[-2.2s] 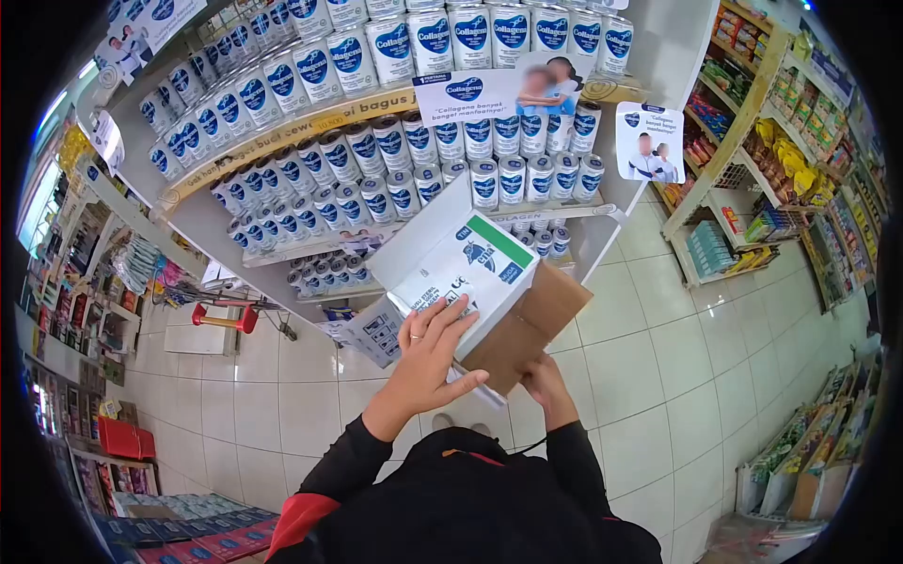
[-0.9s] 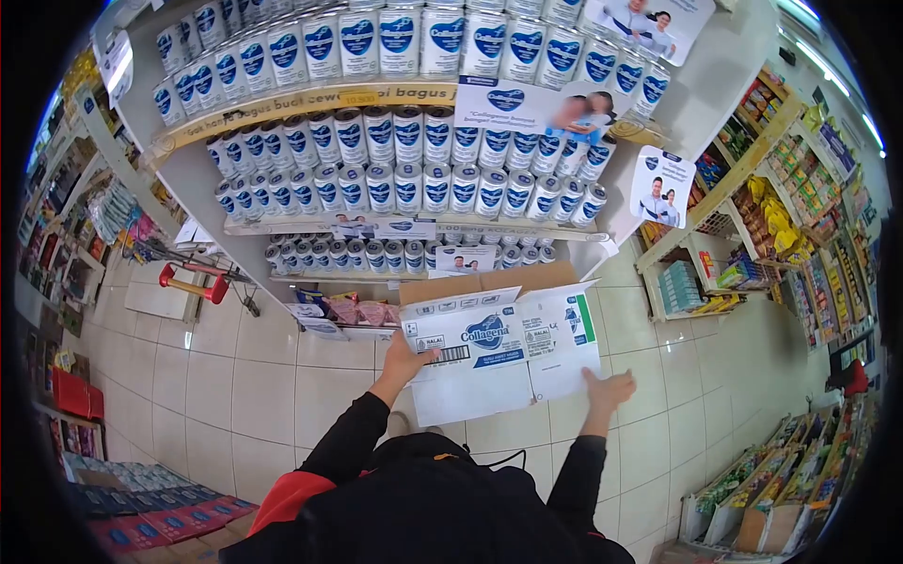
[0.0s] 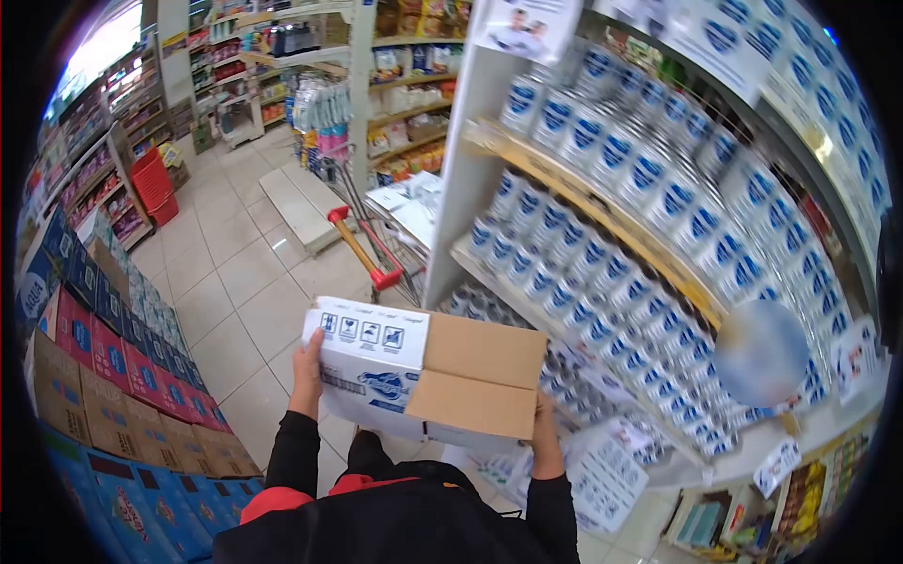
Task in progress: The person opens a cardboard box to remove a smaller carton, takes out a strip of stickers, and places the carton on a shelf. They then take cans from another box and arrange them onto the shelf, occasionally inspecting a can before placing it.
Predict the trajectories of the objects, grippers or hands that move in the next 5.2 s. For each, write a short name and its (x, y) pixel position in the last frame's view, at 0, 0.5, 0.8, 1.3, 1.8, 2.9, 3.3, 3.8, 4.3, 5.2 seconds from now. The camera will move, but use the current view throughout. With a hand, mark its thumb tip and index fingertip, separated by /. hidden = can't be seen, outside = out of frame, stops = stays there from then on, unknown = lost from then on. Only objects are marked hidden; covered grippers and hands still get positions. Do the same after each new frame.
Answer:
white and brown collapsible Collagena cardboard box: (423, 374) (305, 206) (391, 105) (428, 201) (435, 213) (415, 197) (415, 194) (417, 193) (417, 193) hidden
left hand: (318, 330)/(326, 333) (236, 200)/(238, 204) (262, 153)/(257, 145) (299, 191)/(297, 186) (291, 214)/(292, 210) (263, 250)/(263, 247) (258, 253)/(258, 249) (277, 243)/(278, 239) (393, 259)/(398, 256) (563, 445)/(562, 463)
right hand: (507, 405)/(512, 386) (370, 202)/(376, 203) (432, 118)/(445, 121) (477, 192)/(478, 204) (479, 207)/(484, 216) (390, 213)/(409, 203) (391, 210)/(409, 201) (368, 234)/(376, 220) (489, 430)/(499, 432) (631, 497)/(623, 507)

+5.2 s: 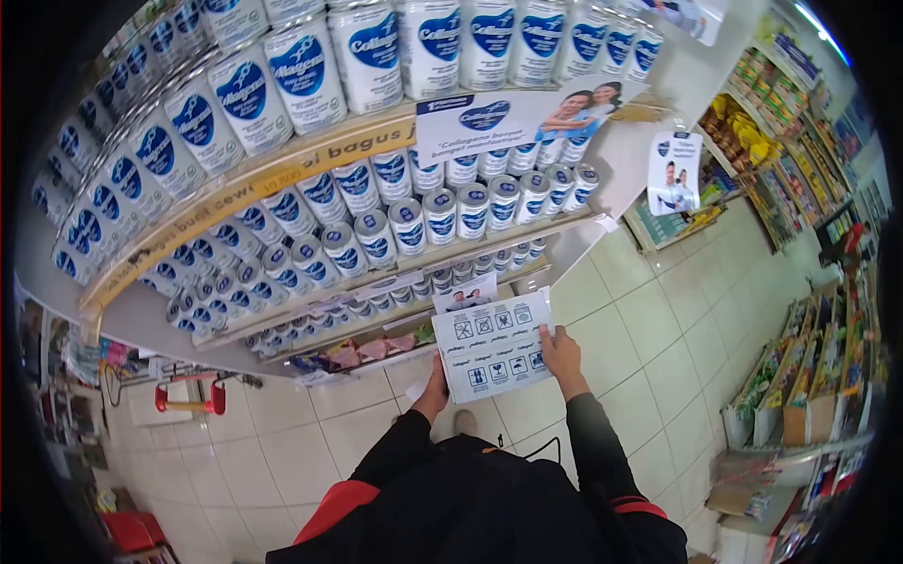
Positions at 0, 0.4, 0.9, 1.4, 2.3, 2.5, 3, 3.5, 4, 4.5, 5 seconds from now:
white taped Collagena carton with green stripe: (494, 345) (470, 344) (488, 354) (486, 351) (497, 352) (495, 358) (498, 354) (493, 354) (483, 360) stops
left hand: (435, 351)/(460, 354) (458, 367)/(427, 350) (490, 374)/(446, 327) (487, 370)/(445, 320) (495, 360)/(471, 296) (513, 338)/(526, 311) (515, 323)/(524, 310) (502, 320)/(513, 280) (481, 351)/(470, 302) stops
right hand: (543, 329)/(552, 335) (527, 343)/(515, 359) (523, 318)/(516, 314) (514, 330)/(516, 307) (531, 338)/(530, 312) (544, 348)/(529, 336) (534, 349)/(537, 336) (515, 340)/(524, 311) (502, 345)/(503, 309) (522, 328)/(521, 310) (523, 339)/(518, 312)

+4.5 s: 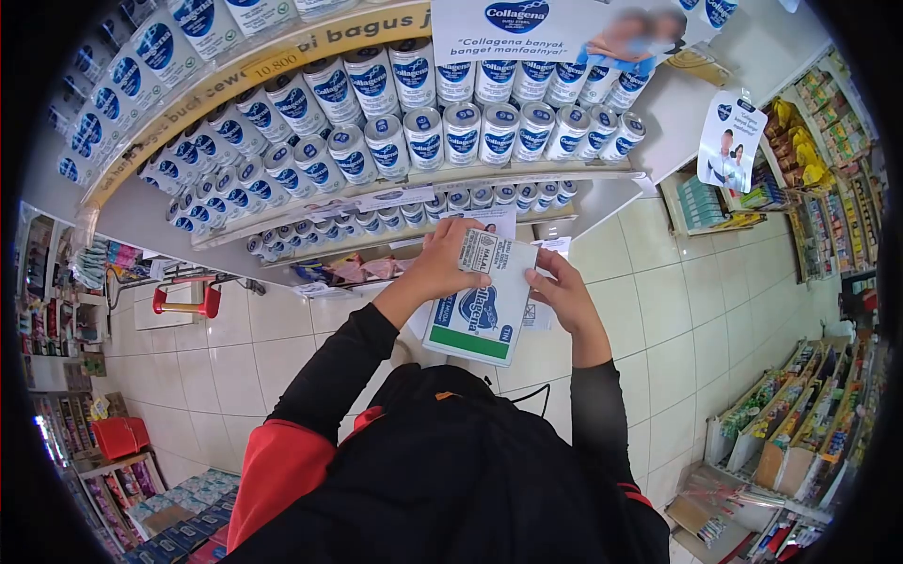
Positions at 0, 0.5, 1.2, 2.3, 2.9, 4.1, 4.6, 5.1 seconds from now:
left hand: (484, 284)/(478, 230) (480, 285)/(476, 231) (483, 280)/(476, 225) (483, 271)/(473, 225) (470, 243)/(472, 225) (439, 315)/(432, 283) (499, 363)/(478, 305) (505, 355)/(483, 305)
right hand: (528, 270)/(532, 251) (527, 284)/(529, 253) (550, 300)/(536, 283) (532, 303)/(530, 285) (501, 296)/(522, 257) (524, 297)/(524, 276) (534, 307)/(527, 280) (548, 288)/(535, 283)

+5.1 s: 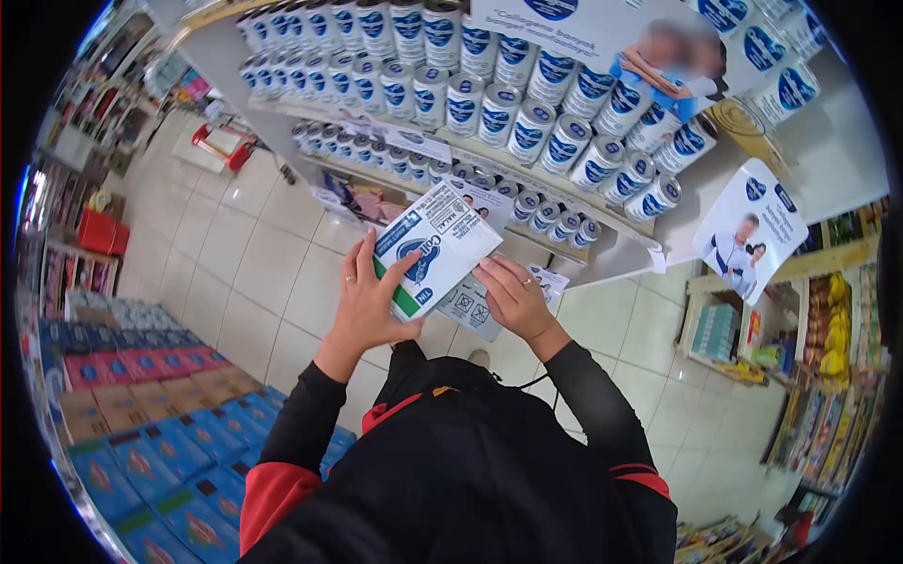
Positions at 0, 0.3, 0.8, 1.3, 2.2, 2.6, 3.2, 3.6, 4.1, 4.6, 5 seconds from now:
white taped Collagena carton with green stripe: (435, 251) (438, 248) (434, 254) (436, 249) (427, 247) (419, 278) (450, 287) stops
left hand: (414, 318)/(417, 256) (425, 309)/(420, 253) (433, 312)/(419, 261) (430, 311)/(423, 252) (424, 323)/(354, 256) (358, 266)/(377, 256) (387, 272)/(428, 292) (436, 257)/(416, 244) (435, 242)/(416, 233) (437, 246)/(419, 237) (420, 240)/(415, 236)
right hand: (495, 287)/(480, 271) (490, 288)/(480, 271) (463, 300)/(474, 279) (502, 280)/(487, 268) (462, 275)/(475, 230) (448, 253)/(454, 220) (485, 216)/(474, 221) (486, 252)/(484, 239) (484, 241)/(482, 222) (477, 233)/(448, 225) (470, 241)/(432, 228)

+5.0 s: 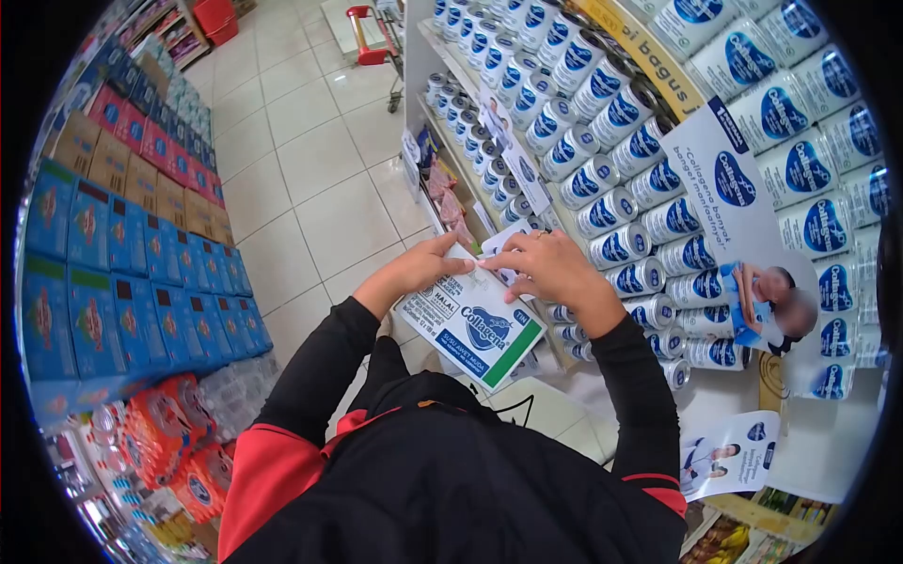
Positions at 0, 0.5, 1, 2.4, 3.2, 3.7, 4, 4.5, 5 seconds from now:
white taped Collagena carton with green stripe: (470, 317) (471, 319) (464, 305) (449, 303) (446, 308) (451, 311) (457, 309) (448, 315) (454, 324)
left hand: (472, 262)/(468, 254) (470, 264)/(469, 251) (429, 252)/(397, 221) (434, 234)/(437, 228) (451, 246)/(450, 238) (488, 274)/(467, 245) (492, 269)/(468, 242) (485, 276)/(460, 249) (495, 275)/(469, 256)
right hand: (510, 297)/(490, 262) (524, 285)/(494, 264) (515, 303)/(499, 265) (508, 283)/(504, 268) (505, 300)/(502, 285) (501, 293)/(501, 291) (508, 294)/(504, 283) (506, 300)/(500, 290) (477, 328)/(494, 313)

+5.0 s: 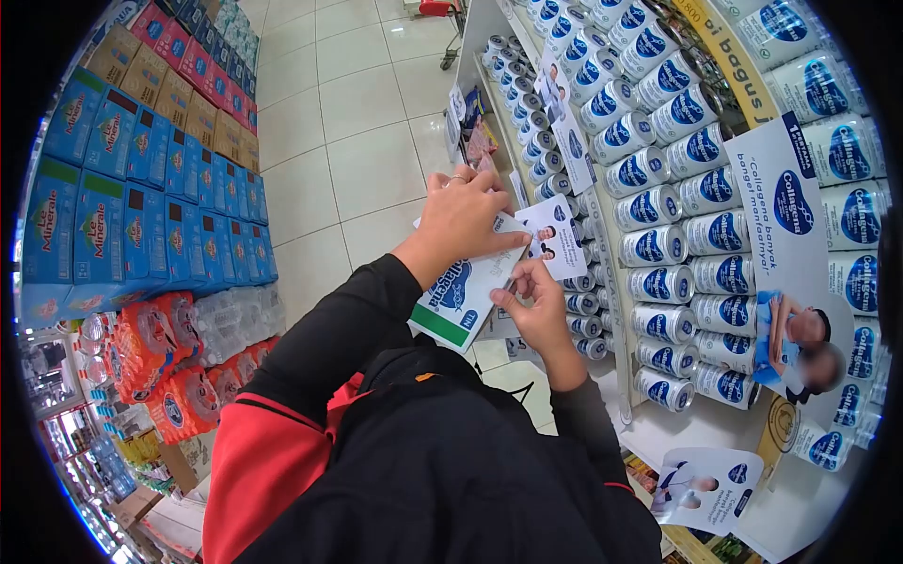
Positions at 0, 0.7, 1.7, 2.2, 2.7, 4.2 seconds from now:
white taped Collagena carton with green stripe: (468, 285) (471, 276) (476, 279) (476, 283) (471, 283) (465, 263)
left hand: (524, 242)/(500, 216) (527, 233)/(501, 207) (527, 234)/(500, 206) (527, 233)/(496, 206) (527, 228)/(494, 203) (478, 333)/(486, 240)
right hand: (492, 294)/(513, 283) (517, 283)/(531, 267) (512, 280)/(519, 270) (507, 280)/(512, 275) (494, 272)/(507, 270) (543, 355)/(541, 354)

